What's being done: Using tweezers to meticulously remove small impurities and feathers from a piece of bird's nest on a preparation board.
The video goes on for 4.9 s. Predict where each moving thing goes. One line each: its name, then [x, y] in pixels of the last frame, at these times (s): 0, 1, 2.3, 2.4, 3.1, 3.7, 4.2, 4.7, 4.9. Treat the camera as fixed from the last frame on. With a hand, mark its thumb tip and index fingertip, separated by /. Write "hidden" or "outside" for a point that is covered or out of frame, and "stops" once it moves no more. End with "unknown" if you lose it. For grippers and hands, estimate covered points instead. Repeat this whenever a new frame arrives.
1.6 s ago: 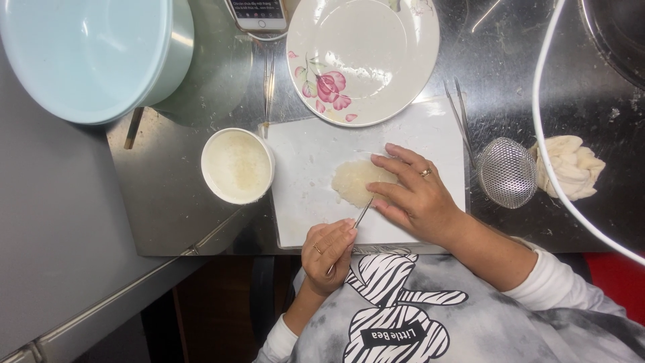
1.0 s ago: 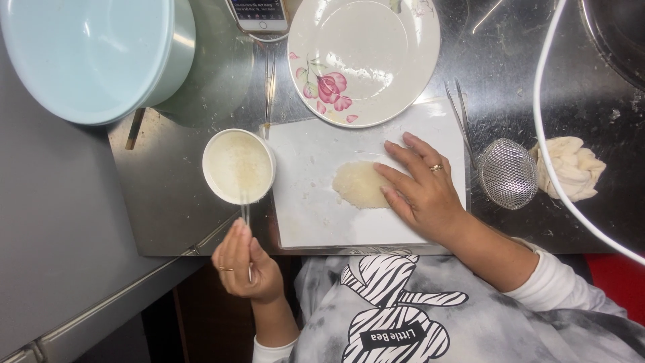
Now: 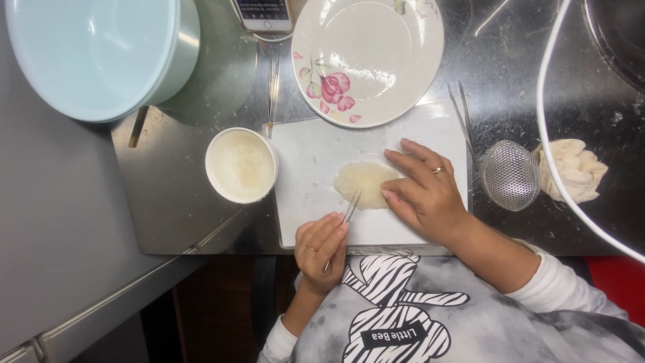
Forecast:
metal tweezers: [343, 229] [356, 225] [350, 219] [349, 220] [349, 222] [350, 221] [351, 231] stops
left hand: [346, 235]/[348, 226] [355, 232]/[361, 222] [351, 226]/[356, 215] [350, 226]/[355, 216] [350, 226]/[355, 215] [350, 226]/[355, 215] [352, 236]/[357, 226] stops

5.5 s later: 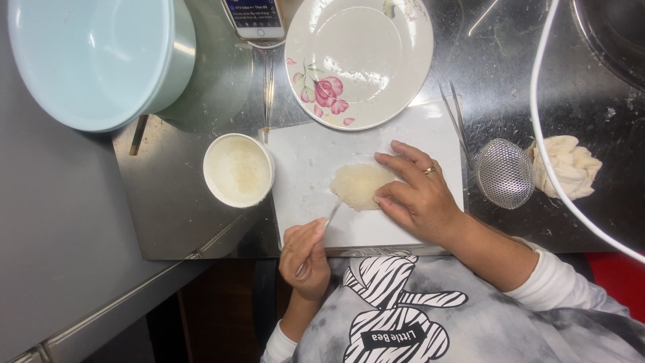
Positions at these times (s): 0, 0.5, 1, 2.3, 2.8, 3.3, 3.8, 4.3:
metal tweezers: [321, 236] [245, 237] [346, 224] [316, 220] [324, 227] [335, 220] [329, 228] [317, 233]
left hand: [322, 239]/[325, 230] [246, 239]/[244, 233] [348, 229]/[351, 218] [318, 223]/[319, 212] [328, 230]/[331, 221] [339, 225]/[342, 215] [334, 234]/[335, 224] [322, 236]/[323, 224]
right hand: [377, 196]/[381, 193] [385, 184]/[383, 180] [385, 181]/[386, 172] [364, 212]/[357, 188] [370, 206]/[365, 198] [380, 186]/[373, 168] [370, 203]/[358, 183] [362, 210]/[353, 184]

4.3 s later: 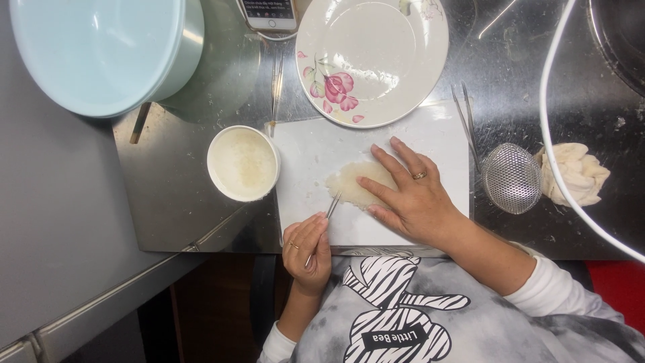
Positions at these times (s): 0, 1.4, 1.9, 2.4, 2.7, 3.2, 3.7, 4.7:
metal tweezers: [322, 230] [334, 223] [333, 223] [345, 232] [275, 231] [273, 231] [332, 228] [355, 224]
left hand: [327, 233]/[329, 221] [336, 227]/[340, 217] [334, 230]/[338, 219] [346, 238]/[350, 230] [281, 234]/[283, 224] [279, 235]/[278, 228] [336, 232]/[339, 223] [358, 233]/[362, 222]
right hand: [369, 209]/[361, 182] [369, 210]/[358, 181] [370, 209]/[360, 182] [377, 197]/[373, 182] [388, 185]/[394, 185] [364, 215]/[355, 189] [390, 183]/[392, 174] [389, 184]/[386, 168]

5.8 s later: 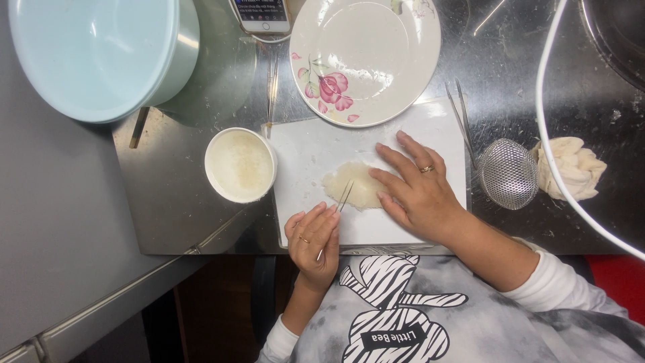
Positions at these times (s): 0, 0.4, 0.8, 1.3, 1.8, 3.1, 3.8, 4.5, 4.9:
metal tweezers: [335, 220] [332, 216] [337, 222] [326, 222] [335, 233] [343, 229] [339, 231] [342, 230] [348, 234]
left hand: [337, 227]/[340, 216] [335, 222]/[338, 210] [341, 227]/[342, 215] [330, 226]/[332, 215] [337, 237]/[341, 226] [345, 236]/[349, 222] [340, 235]/[345, 223] [342, 236]/[347, 223] [348, 240]/[354, 228]
right hand: [380, 192]/[372, 172] [371, 201]/[364, 193] [382, 197]/[390, 197] [371, 206]/[363, 196] [390, 180]/[389, 167] [381, 194]/[380, 189] [382, 194]/[380, 189] [380, 193]/[380, 189] [377, 199]/[377, 188]

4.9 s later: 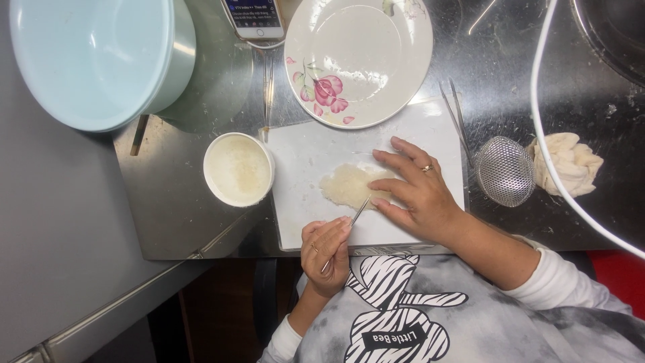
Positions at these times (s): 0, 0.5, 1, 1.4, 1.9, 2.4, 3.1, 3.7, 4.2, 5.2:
metal tweezers: [346, 235] [347, 230] [349, 232] [346, 230] [242, 231] [320, 239] [337, 230] [336, 239] [240, 232] [327, 233]
left hand: [345, 241]/[351, 229] [344, 240]/[351, 229] [348, 241]/[353, 227] [343, 238]/[350, 227] [248, 237]/[243, 225] [324, 246]/[325, 234] [338, 236]/[342, 224] [336, 244]/[342, 235] [243, 237]/[244, 227] [327, 238]/[333, 226]
right hand: [373, 199]/[373, 188] [379, 194]/[382, 195] [379, 194]/[381, 194] [378, 195]/[381, 195] [373, 203]/[369, 191] [366, 210]/[367, 200] [375, 190]/[375, 188] [366, 198]/[372, 197] [380, 202]/[386, 167] [379, 200]/[376, 178]

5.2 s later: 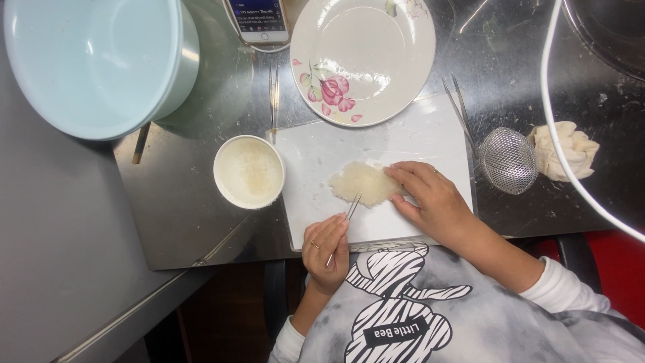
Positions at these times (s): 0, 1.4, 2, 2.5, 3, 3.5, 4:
metal tweezers: [344, 229] [259, 235] [345, 225] stops
left hand: [344, 234]/[349, 222] [263, 244]/[261, 232] [347, 232]/[350, 222] [345, 230]/[348, 220] [343, 230]/[347, 219] stops
right hand: [392, 194]/[388, 172] [372, 203]/[366, 188] [376, 197]/[377, 191] [377, 194]/[377, 189] stops

